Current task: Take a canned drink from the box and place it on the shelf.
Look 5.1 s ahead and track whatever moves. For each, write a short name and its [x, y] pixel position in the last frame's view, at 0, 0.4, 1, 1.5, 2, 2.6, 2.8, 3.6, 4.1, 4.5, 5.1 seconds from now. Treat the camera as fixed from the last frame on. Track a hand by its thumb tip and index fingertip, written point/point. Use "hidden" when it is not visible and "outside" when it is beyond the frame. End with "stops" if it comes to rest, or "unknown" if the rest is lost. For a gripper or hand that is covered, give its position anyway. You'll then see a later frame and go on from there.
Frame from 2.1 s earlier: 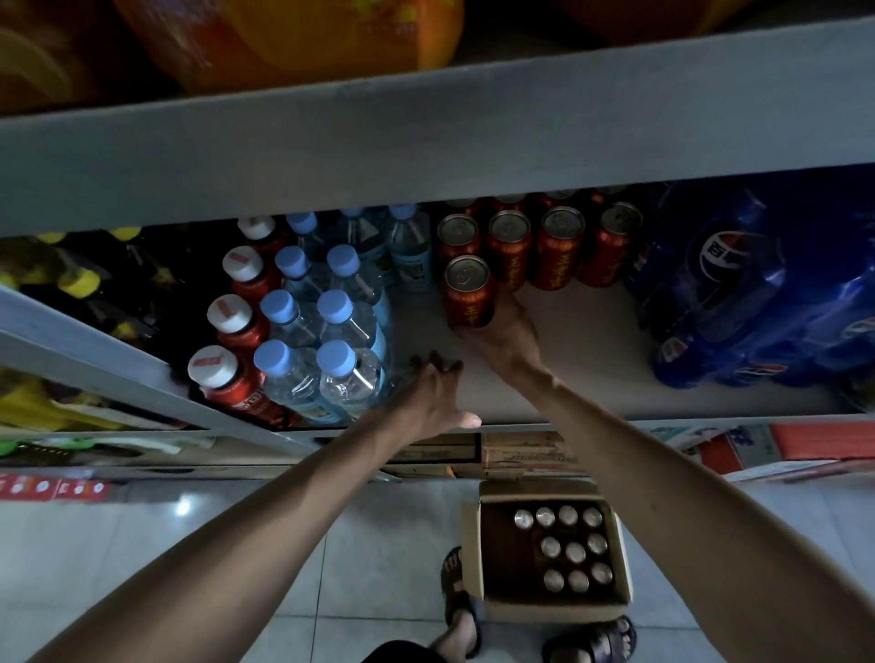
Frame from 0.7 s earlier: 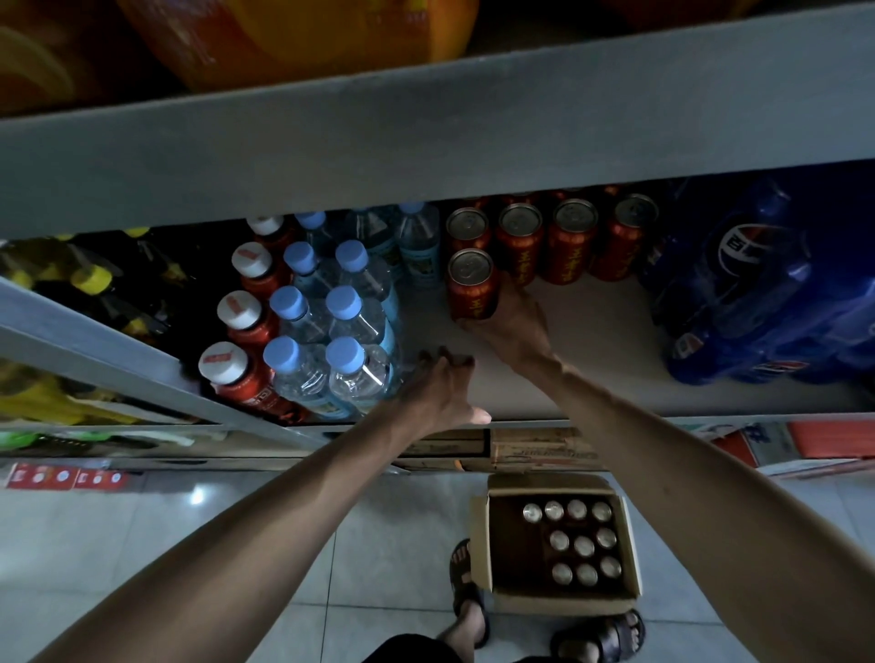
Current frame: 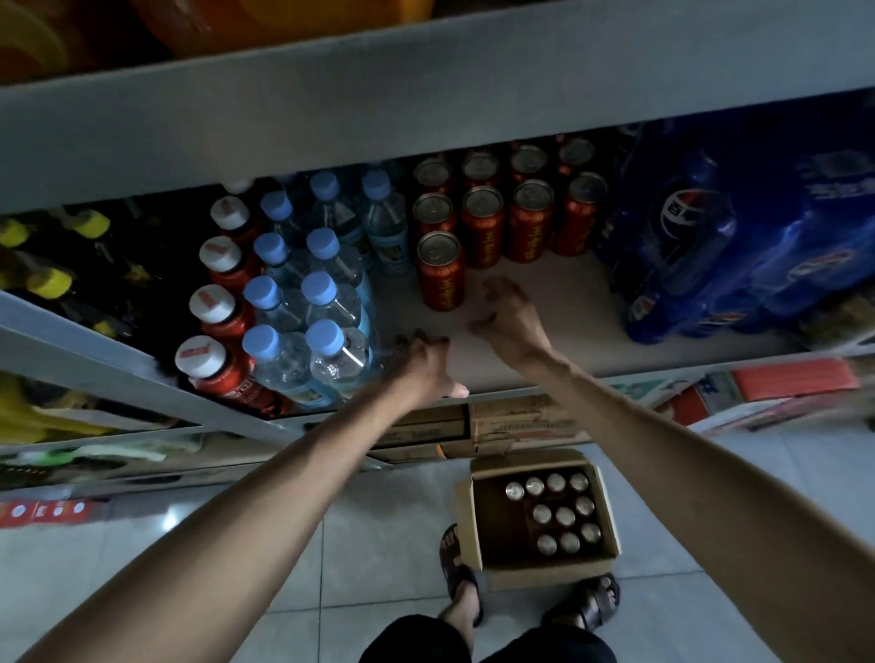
red drink can: [547, 545] [547, 545] [547, 545] [542, 547] [540, 542] [521, 504] [501, 495] [556, 514] [786, 565] [811, 566] [490, 361]
red drink can: [514, 492] [514, 492] [514, 492] [514, 492] [514, 492] [514, 492] [512, 492] [582, 523] [871, 563] outside [574, 328]
left hand: [464, 390]/[442, 345] [575, 432]/[573, 411] [588, 536]/[585, 529] [521, 521]/[520, 519] [510, 535]/[517, 514] [523, 520]/[522, 491] [507, 510]/[505, 484] [570, 535]/[563, 513] [831, 605]/[815, 565] [867, 608]/[873, 524] [511, 374]/[502, 332]
right hand: [473, 329]/[480, 291] [618, 469]/[606, 452] [620, 574]/[617, 556] [543, 543]/[547, 535] [528, 539]/[541, 534] [540, 500]/[543, 496] [514, 498]/[520, 483] [575, 529]/[595, 517] outside outside [555, 341]/[583, 291]

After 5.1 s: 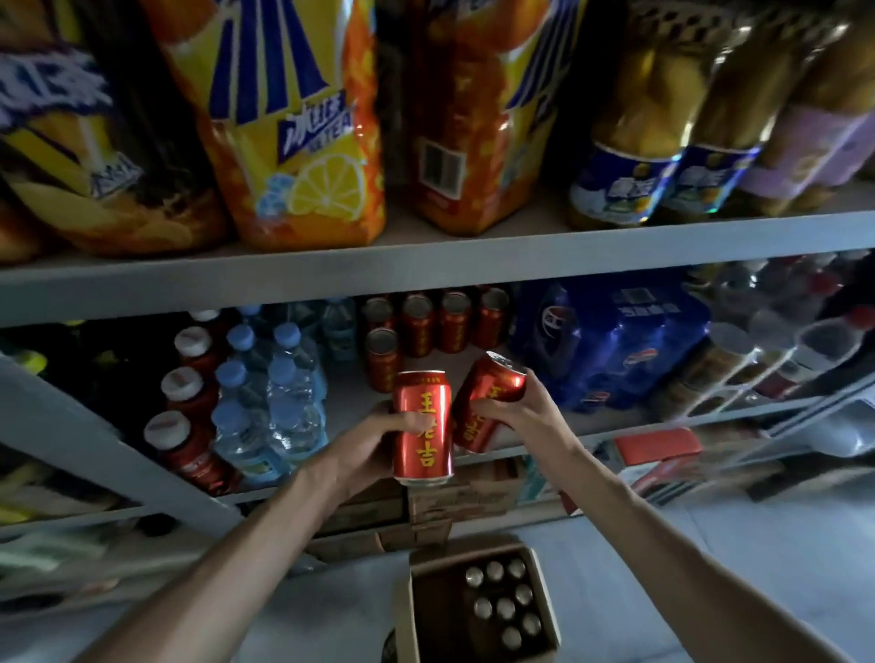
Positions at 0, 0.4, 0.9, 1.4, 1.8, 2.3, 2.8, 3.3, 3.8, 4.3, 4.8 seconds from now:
red drink can: [422, 427] [401, 417] [388, 411] [380, 416] [377, 419] [378, 419] [379, 418] [380, 418] [432, 415] [463, 383] [468, 357]
red drink can: [487, 402] [452, 386] [431, 360] [425, 358] stops
left hand: [437, 433]/[433, 405] [420, 419]/[413, 395] [416, 431]/[388, 391] [410, 434]/[382, 394] [407, 437]/[380, 398] [405, 441]/[382, 400] [405, 440]/[383, 398] [408, 438]/[385, 397] [447, 435]/[434, 388] [473, 429]/[458, 380] [421, 471]/[385, 405]
right hand: [471, 411]/[492, 375] [439, 405]/[447, 376] [413, 383]/[429, 332] [408, 383]/[425, 345] [409, 380]/[426, 345] [409, 378]/[426, 343] [408, 380]/[424, 344] [409, 384]/[422, 350] [433, 416]/[425, 377] [449, 407]/[462, 375] [454, 381]/[473, 337]

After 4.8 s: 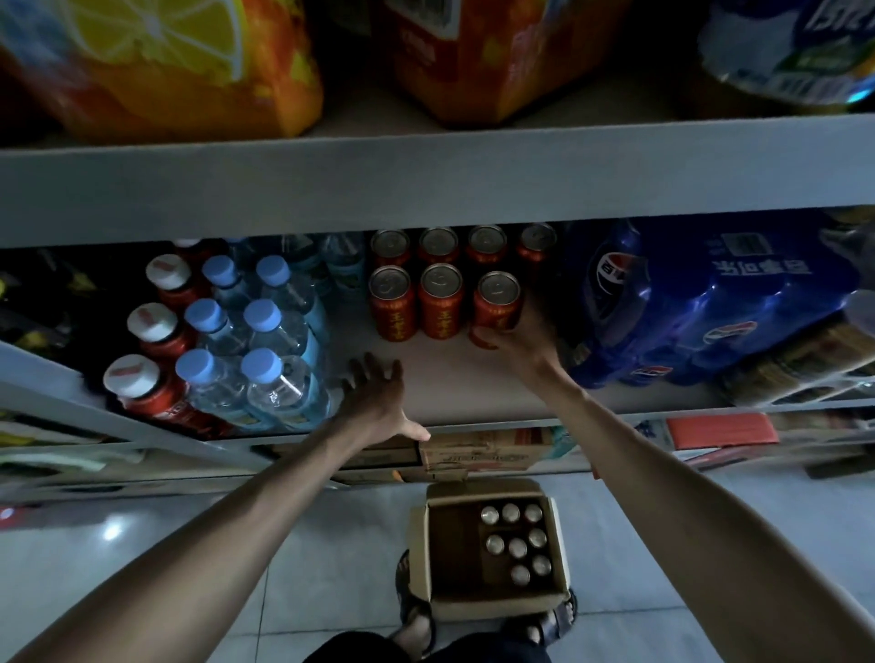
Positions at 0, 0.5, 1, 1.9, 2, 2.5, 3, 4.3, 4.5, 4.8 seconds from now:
red drink can: [495, 544] [495, 544] [495, 544] [495, 544] [495, 544] [495, 544] [495, 544] [489, 544] [480, 535] [462, 518]
left hand: [428, 435]/[395, 355] [422, 426]/[400, 366] [424, 422]/[389, 352] [435, 323]/[375, 308] [429, 332]/[381, 314] [502, 435]/[500, 411] [556, 593]/[554, 577] [480, 566]/[495, 536] [482, 551]/[486, 527] [468, 531]/[467, 509]
right hand: [476, 337]/[505, 284] [470, 332]/[500, 280] [474, 332]/[500, 282] [463, 321]/[510, 284] [463, 322]/[506, 286] [555, 468]/[554, 448] [594, 642]/[592, 627] [486, 547]/[494, 535] [497, 527]/[504, 524] [486, 519]/[491, 500]

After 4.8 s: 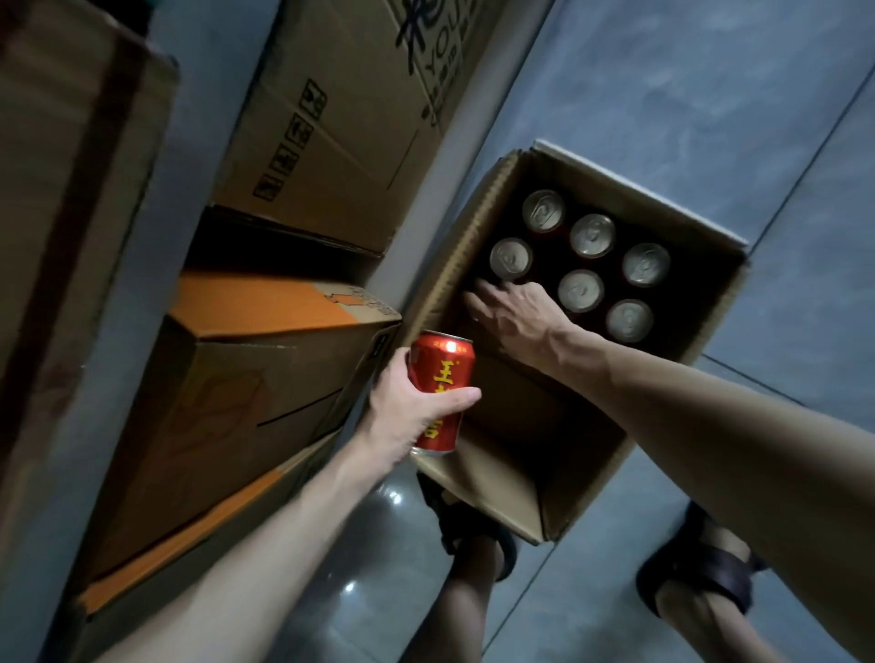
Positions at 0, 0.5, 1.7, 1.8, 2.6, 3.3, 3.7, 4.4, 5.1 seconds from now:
red drink can: [437, 392] [447, 416] hidden hidden hidden hidden hidden hidden hidden
red drink can: [491, 312] [520, 340] hidden hidden hidden hidden hidden hidden hidden
left hand: [473, 395]/[435, 360] [499, 430]/[463, 383] unknown
right hand: [491, 317]/[466, 282] [513, 371]/[529, 304] unknown

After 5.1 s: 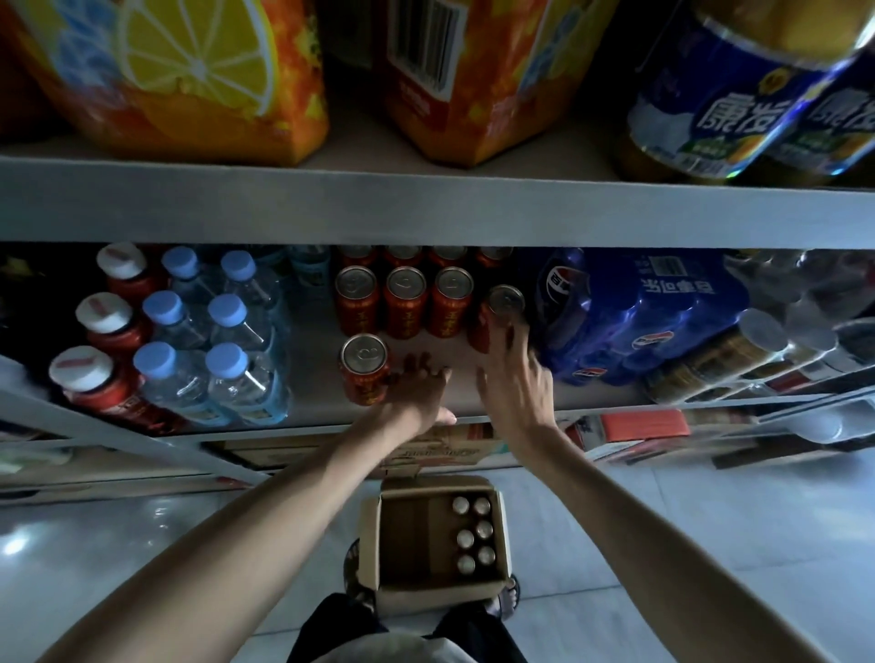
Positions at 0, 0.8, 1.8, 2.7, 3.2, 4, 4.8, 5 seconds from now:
red drink can: [365, 369] [365, 369] [365, 369] [363, 355] [357, 341] stops
left hand: [452, 415]/[446, 362] [452, 416]/[446, 363] [457, 410]/[456, 372] [380, 385]/[352, 366] [379, 371]/[343, 330] [377, 368]/[345, 329] [496, 512]/[503, 503] [500, 546]/[504, 541]
right hand: [494, 371]/[501, 321] [496, 315]/[504, 273] [511, 382]/[492, 363] [347, 377]/[372, 325] [346, 363]/[365, 306] [346, 365]/[368, 300] [525, 558]/[518, 553] [530, 611]/[531, 599]

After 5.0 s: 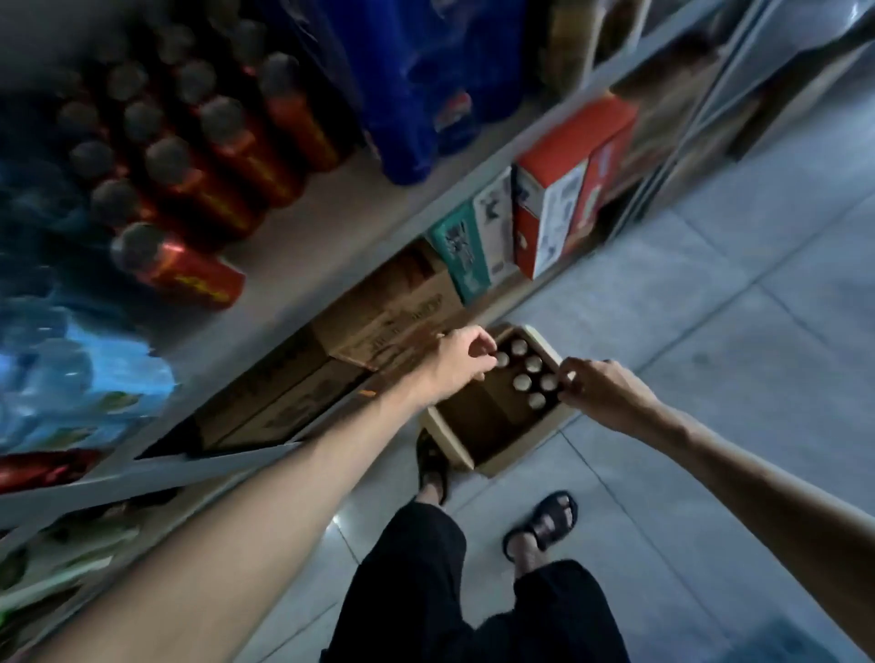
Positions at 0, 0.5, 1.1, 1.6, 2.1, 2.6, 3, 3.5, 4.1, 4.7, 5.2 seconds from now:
red drink can: [536, 401] [536, 401] [522, 405] [485, 385] [470, 380] [487, 357] [513, 304] [283, 260] [130, 322] [96, 345] [99, 324]
red drink can: [522, 383] [522, 383] [522, 383] [521, 382] [520, 382] [516, 373] [576, 283] [414, 157] [233, 226] [183, 206] [202, 227]
left hand: [487, 362]/[490, 355] [485, 385]/[489, 382] [486, 401]/[489, 389] [490, 401]/[487, 379] [478, 389]/[475, 377] [494, 360]/[499, 358] [524, 307]/[531, 306] [310, 264]/[329, 224] [134, 312]/[172, 280] [115, 318]/[135, 303] [120, 304]/[125, 284]
right hand: [560, 399]/[558, 388] [523, 400]/[536, 386] [515, 407]/[526, 392] [507, 364]/[504, 369] [515, 378]/[515, 373] [514, 377]/[526, 364] [562, 307]/[571, 260] [351, 143]/[413, 27] [186, 239]/[246, 151] [198, 254]/[152, 161] [209, 279]/[183, 186]

